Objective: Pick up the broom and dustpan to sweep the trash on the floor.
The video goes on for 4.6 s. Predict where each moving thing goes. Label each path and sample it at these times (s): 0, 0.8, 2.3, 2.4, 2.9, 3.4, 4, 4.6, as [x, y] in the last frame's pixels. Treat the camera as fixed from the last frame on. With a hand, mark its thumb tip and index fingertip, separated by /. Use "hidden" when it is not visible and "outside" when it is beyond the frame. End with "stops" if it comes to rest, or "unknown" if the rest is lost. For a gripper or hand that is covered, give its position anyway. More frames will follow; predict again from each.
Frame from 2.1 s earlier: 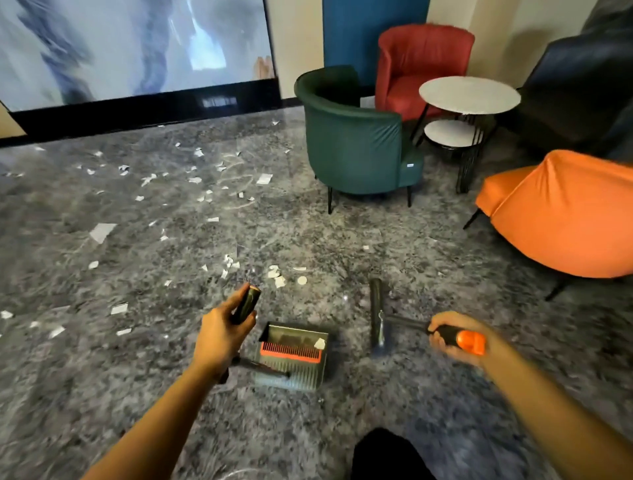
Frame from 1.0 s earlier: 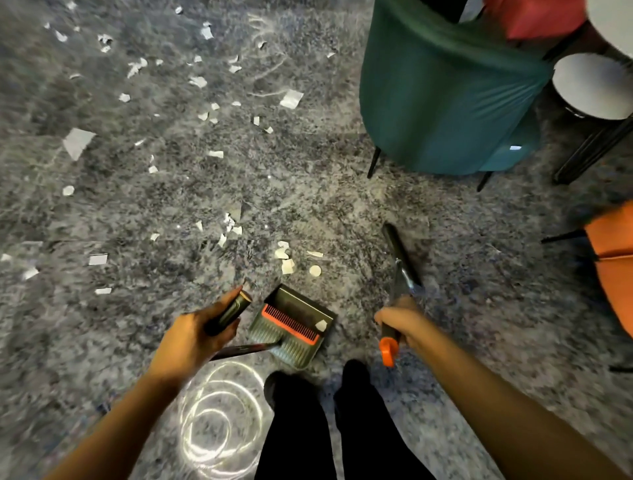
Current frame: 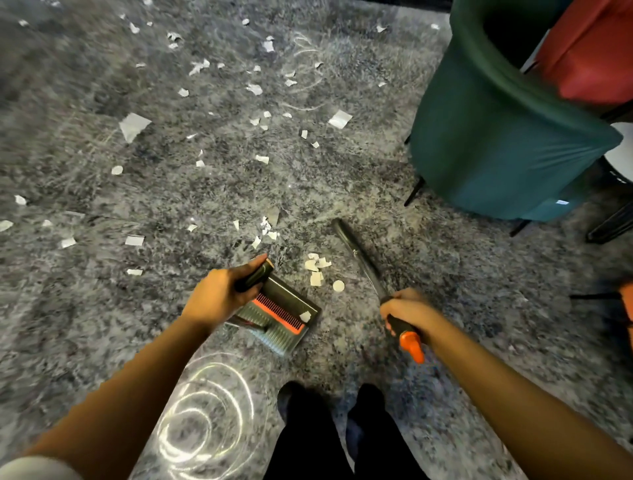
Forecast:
broom with orange-tipped handle: [381, 292] [329, 320] [275, 193] [273, 197] [259, 214] [187, 178] [93, 149] [83, 183]
long-handled dustpan with orange comb: [277, 316] [258, 317] [211, 219] [209, 222] [198, 238] [130, 255] [38, 222] [15, 229]
striped rectangular paper scrap: [135, 240] [135, 240] [135, 240] [135, 240] [135, 240] [135, 240] [135, 240] outside
narrow white paper scrap: [135, 272] [135, 272] [135, 272] [135, 272] [135, 272] [135, 272] [135, 272] [4, 232]
left hand: [259, 286]/[266, 254] [249, 273]/[256, 242] [181, 201]/[171, 175] [181, 200]/[171, 174] [171, 204]/[161, 178] [62, 245]/[34, 224] outside outside
right hand: [379, 317]/[381, 316] [366, 346]/[354, 339] [309, 216]/[298, 200] [310, 219]/[297, 205] [302, 209]/[286, 202] [224, 176]/[215, 178] [129, 155]/[124, 158] [124, 156]/[111, 165]

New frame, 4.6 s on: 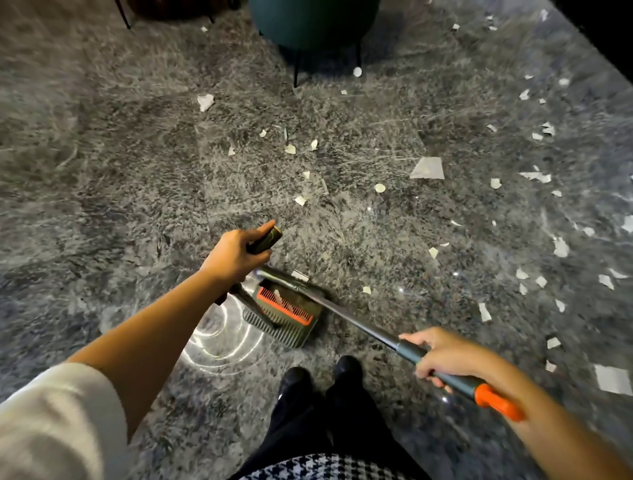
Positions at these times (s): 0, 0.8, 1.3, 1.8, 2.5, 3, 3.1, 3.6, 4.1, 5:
broom with orange-tipped handle: [361, 324] [368, 321] [313, 329] [342, 293] [407, 155] [373, 123] [358, 124] [326, 134] [325, 85] [294, 60]
long-handled dustpan with orange comb: [284, 311] [258, 316] [248, 318] [247, 315] [286, 183] [285, 132] [286, 128] [275, 128] [253, 118] [238, 63]
striped rectangular paper scrap: [300, 276] [288, 283] [252, 300] [252, 300] [283, 182] [281, 137] [282, 132] hidden hidden hidden
round white scrap: [380, 188] [380, 188] [380, 188] [380, 188] [380, 188] [354, 109] [335, 105] hidden hidden hidden
left hand: [267, 252]/[273, 221] [241, 262]/[257, 233] [231, 260]/[243, 240] [227, 254]/[238, 225] [256, 143]/[259, 115] [259, 107]/[260, 83] [258, 102]/[261, 80] [250, 94]/[252, 72] [229, 84]/[233, 61] [206, 52]/[208, 32]
right hand: [420, 372]/[397, 333] [382, 374]/[382, 373] [350, 374]/[342, 345] [375, 346]/[371, 317] [420, 184]/[422, 176] [383, 148]/[381, 143] [372, 145]/[368, 145] [362, 142]/[350, 139] [352, 94]/[343, 95] [316, 69]/[311, 68]

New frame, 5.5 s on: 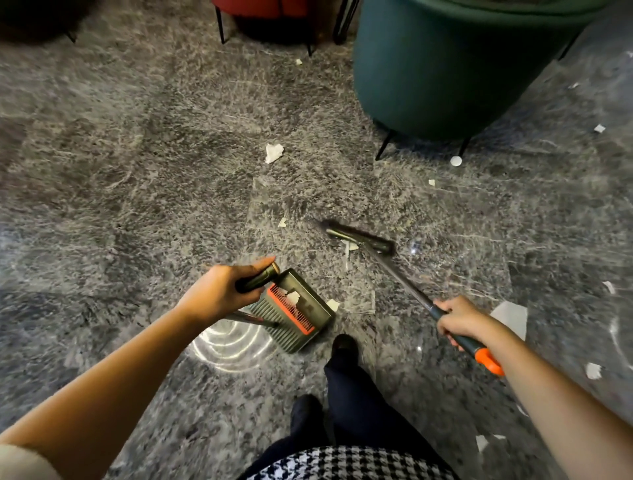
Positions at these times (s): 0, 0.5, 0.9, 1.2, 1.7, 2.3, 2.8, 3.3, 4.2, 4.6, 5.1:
broom with orange-tipped handle: [402, 280] [379, 347] [342, 409] [354, 407] [326, 381] [312, 379] [316, 220] [285, 88] [256, 168] [255, 127] [274, 23]
long-handled dustpan with orange comb: [291, 312] [266, 376] [261, 396] [257, 398] [233, 414] [219, 417] [205, 304] [208, 161] [192, 170] [181, 155] [197, 59]
crumpled white paper: [274, 152] [274, 152] [274, 152] [274, 152] [274, 152] [274, 152] [274, 152] [274, 152] [192, 164] hidden hidden
left hand: [262, 290]/[273, 255] [247, 333]/[260, 302] [236, 339]/[246, 309] [231, 343]/[243, 314] [209, 357]/[223, 321] [183, 364]/[194, 325] [151, 253]/[146, 217] [181, 150]/[177, 118] [175, 135]/[177, 108] [159, 114]/[159, 83] [163, 21]/outside
right hand: [445, 330]/[433, 299] [409, 407]/[403, 364] [393, 457]/[371, 422] [416, 459]/[391, 426] [352, 436]/[348, 398] [362, 410]/[344, 374] [341, 233]/[340, 224] [295, 102]/[292, 95] [293, 176]/[282, 177] [296, 128]/[283, 124] [296, 18]/[295, 23]

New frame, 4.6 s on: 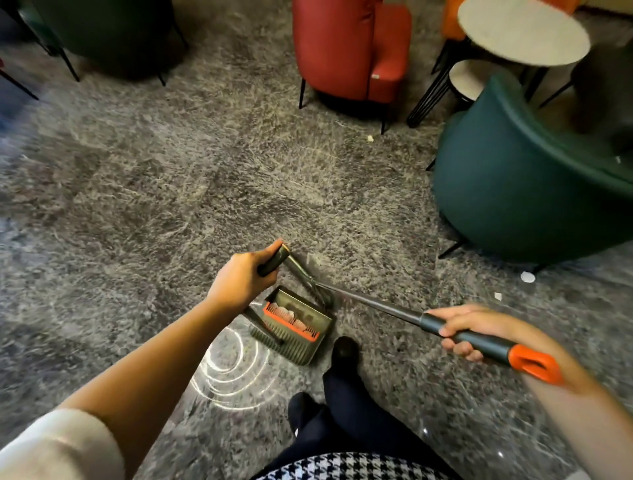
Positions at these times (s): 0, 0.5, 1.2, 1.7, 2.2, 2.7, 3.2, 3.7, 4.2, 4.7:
broom with orange-tipped handle: [381, 306] [397, 160] [396, 55] [388, 80] [402, 92] [414, 64] [355, 63] [324, 40] [324, 53] [315, 41]
long-handled dustpan with orange comb: [291, 326] [314, 191] [324, 53] [322, 50] [329, 81] [331, 51] [328, 24] [318, 21] [310, 23] [309, 22]
left hand: [275, 272]/[282, 236] [288, 148]/[290, 121] [306, 43]/[308, 29] [308, 38]/[312, 25] [317, 49]/[326, 34] [327, 21]/[333, 17] [337, 7]/[345, 6] [336, 6]/outside [329, 7]/[344, 5] [335, 6]/[353, 2]
right hand: [439, 333]/[415, 311] [427, 166]/[419, 162] [399, 70]/[400, 64] [395, 91]/[396, 96] [412, 107]/[413, 109] [405, 81]/[405, 77] [336, 69]/[345, 81] [312, 42]/[324, 50] [300, 52]/[304, 65] [303, 45]/[311, 52]

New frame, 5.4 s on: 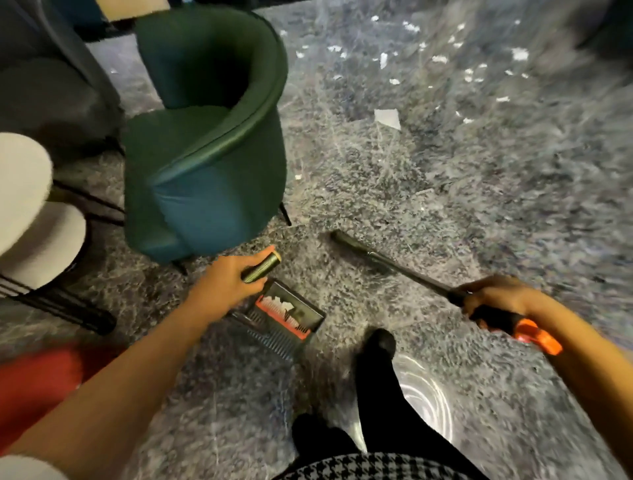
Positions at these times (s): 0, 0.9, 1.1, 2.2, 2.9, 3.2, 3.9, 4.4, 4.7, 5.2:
broom with orange-tipped handle: [420, 279] [529, 241] [520, 234] [526, 74] outside outside outside outside outside [354, 10]
long-handled dustpan with orange comb: [281, 320] [434, 194] [429, 187] [436, 82] [430, 0] outside [440, 3] [433, 18] [429, 22] [429, 9]
large white paper sheet: [388, 119] [388, 119] [388, 119] [388, 119] [388, 119] [388, 119] [405, 75] [430, 10] [421, 14] [416, 7]
left hand: [265, 280]/[269, 241] [423, 159]/[439, 138] [422, 151]/[437, 129] [414, 50]/[414, 35] outside outside outside [411, 7]/[399, 3] [410, 19]/[396, 13] [430, 22]/[418, 2]
right hand: [465, 316]/[456, 308] [516, 279]/[520, 271] [499, 268]/[508, 261] [536, 91]/[543, 80] [503, 1]/outside outside outside outside outside [365, 7]/[365, 1]

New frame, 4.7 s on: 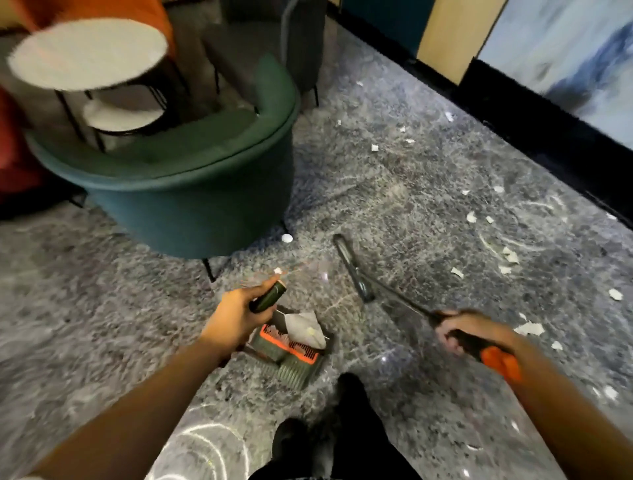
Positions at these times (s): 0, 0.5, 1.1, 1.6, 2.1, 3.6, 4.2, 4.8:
broom with orange-tipped handle: [404, 300] [347, 230] [347, 247] [305, 283] [316, 382] [344, 392] [361, 435] [336, 304]
long-handled dustpan with orange comb: [288, 348] [269, 337] [291, 423] outside outside outside outside outside
large white paper sheet: [306, 330] [268, 312] [289, 392] [266, 449] outside outside hidden hidden
white bottle cap: [287, 238] [287, 238] [274, 263] [267, 289] [257, 397] hidden hidden hidden
left hand: [269, 311]/[273, 284] [243, 348]/[236, 309] [229, 447]/[196, 409] outside outside outside/[220, 478] outside outside/[230, 466]
right hand: [432, 330]/[430, 324] [371, 243]/[369, 238] [381, 254]/[375, 247] [330, 297]/[330, 297] [366, 395]/[357, 395] [401, 410]/[388, 410] [439, 416]/[392, 400] [367, 317]/[355, 314]

